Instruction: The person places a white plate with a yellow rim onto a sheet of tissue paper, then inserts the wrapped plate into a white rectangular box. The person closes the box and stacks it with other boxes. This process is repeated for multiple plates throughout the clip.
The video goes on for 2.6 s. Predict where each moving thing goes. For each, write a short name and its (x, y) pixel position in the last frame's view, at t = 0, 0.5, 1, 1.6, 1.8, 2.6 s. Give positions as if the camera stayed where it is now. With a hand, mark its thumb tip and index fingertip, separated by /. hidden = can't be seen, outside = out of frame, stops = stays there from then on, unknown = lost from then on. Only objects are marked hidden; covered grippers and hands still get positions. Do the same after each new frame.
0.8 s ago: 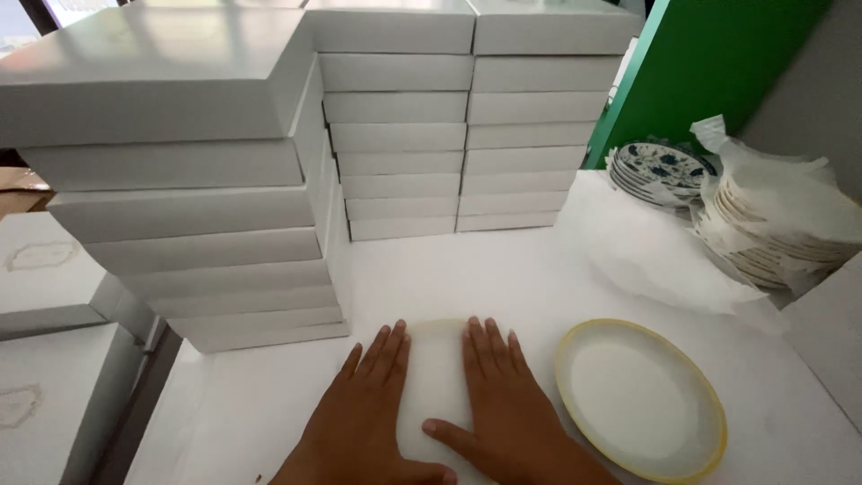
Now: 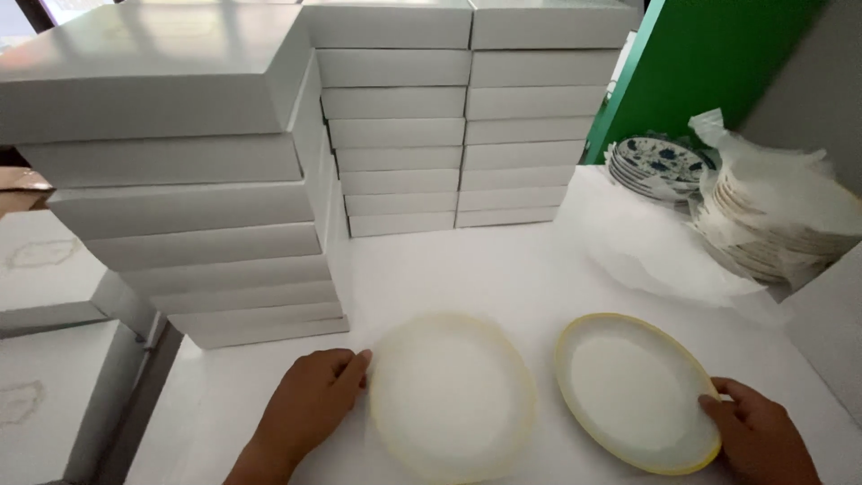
white plate with yellow rim: (636, 393) (568, 341) (468, 370) (456, 386) (457, 386) (464, 421)
left hand: (364, 351)/(356, 397) (370, 367)/(361, 389) (370, 368)/(357, 393) (366, 366)/(355, 393) (382, 374)/(357, 410) (376, 405)/(339, 445)
right hand: (707, 396)/(694, 394) (645, 347)/(626, 331) (543, 351)/(521, 346) (530, 355)/(528, 332) (528, 359)/(522, 383) (590, 368)/(572, 361)

